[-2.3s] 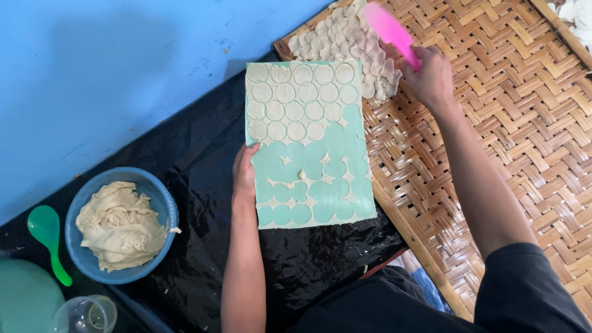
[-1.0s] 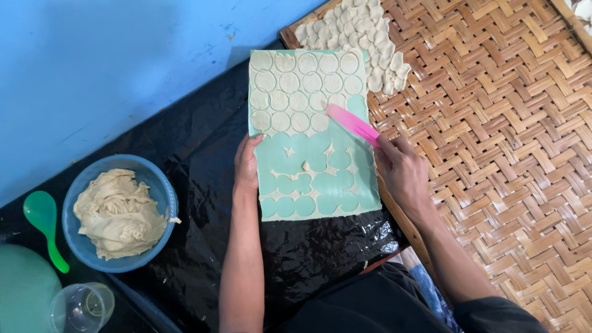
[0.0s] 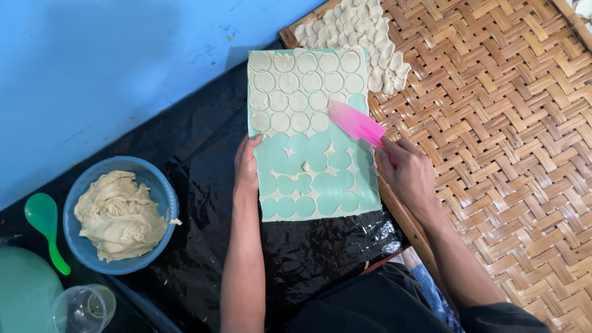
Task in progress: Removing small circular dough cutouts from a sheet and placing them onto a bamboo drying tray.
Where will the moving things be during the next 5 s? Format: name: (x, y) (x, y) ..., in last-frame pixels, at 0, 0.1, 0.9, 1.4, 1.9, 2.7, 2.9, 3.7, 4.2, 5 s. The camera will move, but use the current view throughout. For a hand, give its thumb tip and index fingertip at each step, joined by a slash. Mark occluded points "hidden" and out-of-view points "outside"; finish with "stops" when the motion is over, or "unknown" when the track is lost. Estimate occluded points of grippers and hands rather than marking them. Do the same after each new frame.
pink spatula: (359, 126) (357, 126) (351, 132) (367, 126) (429, 67) (426, 61) (427, 56) (341, 127) (338, 123) (333, 125)
round dough cutout: (319, 122) (319, 122) (319, 128) (340, 115) (403, 52) (398, 47) stops
right hand: (379, 151)/(382, 139) (376, 151)/(379, 140) (374, 153)/(373, 145) (391, 153)/(385, 147) (438, 92)/(441, 90) (436, 82)/(439, 81) (436, 84)/(444, 75) (363, 153)/(366, 141) (359, 149)/(359, 139) (357, 148)/(356, 139)

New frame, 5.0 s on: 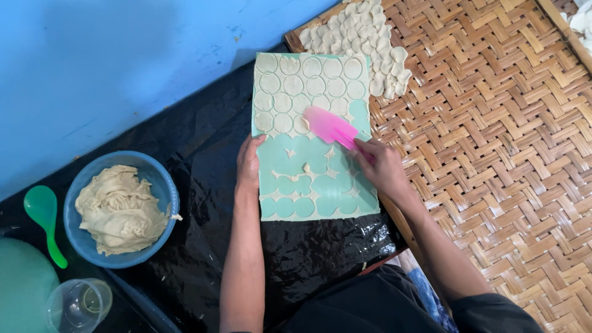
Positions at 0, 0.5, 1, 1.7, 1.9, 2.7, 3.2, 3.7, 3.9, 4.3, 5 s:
pink spatula: (334, 129) (334, 134) (382, 106) (424, 56) (423, 55) (319, 127) (319, 121) (312, 121) (313, 121) (323, 123) (310, 117)
round dough cutout: (302, 124) (305, 130) (358, 88) (397, 41) (393, 43) stops
right hand: (356, 152)/(356, 142) (362, 155)/(358, 146) (401, 138)/(396, 130) (432, 80)/(436, 75) (434, 79)/(439, 70) (343, 153)/(344, 140) (342, 148)/(343, 134) (338, 145)/(336, 131) (337, 144)/(335, 130) (347, 147)/(348, 135) (338, 136)/(335, 123)

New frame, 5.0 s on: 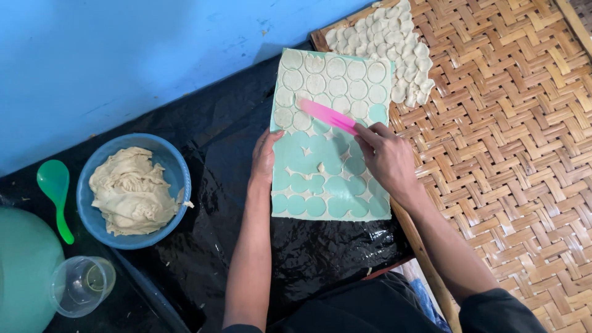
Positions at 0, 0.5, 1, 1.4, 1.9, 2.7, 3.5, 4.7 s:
pink spatula: (330, 117) (337, 117) (335, 120) (333, 120) (332, 127) (452, 58) (448, 49) (412, 115)
round dough cutout: (302, 120) (302, 120) (302, 120) (301, 119) (301, 124) (432, 38) stops
right hand: (357, 139)/(355, 125) (362, 140)/(362, 128) (358, 142)/(359, 131) (357, 142)/(358, 132) (360, 148)/(358, 140) (458, 88)/(464, 82) (461, 78)/(464, 62) (422, 146)/(426, 136)

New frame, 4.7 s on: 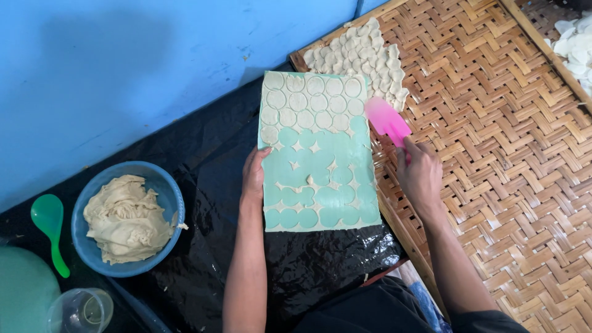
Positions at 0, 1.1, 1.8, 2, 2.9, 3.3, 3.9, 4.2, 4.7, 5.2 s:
right hand: (403, 151)/(406, 141) (398, 148)/(402, 140) (397, 150)/(401, 140) (396, 149)/(400, 140) (402, 149)/(405, 142) (399, 144)/(403, 135) (398, 144)/(402, 134) (396, 146)/(398, 135) (393, 146)/(395, 137) (395, 147)/(394, 140)

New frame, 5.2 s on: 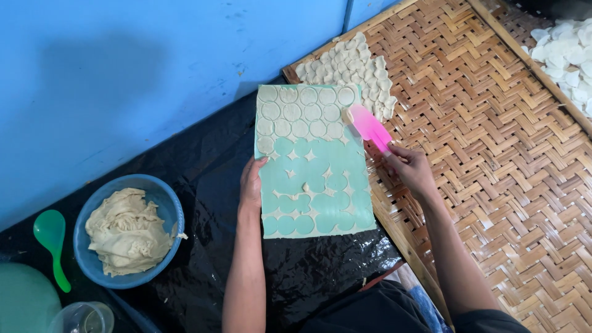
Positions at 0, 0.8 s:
pink spatula: (371, 129) (386, 120)
round dough cutout: (348, 116) (366, 104)
right hand: (386, 154)/(385, 148) (402, 148)/(395, 143)

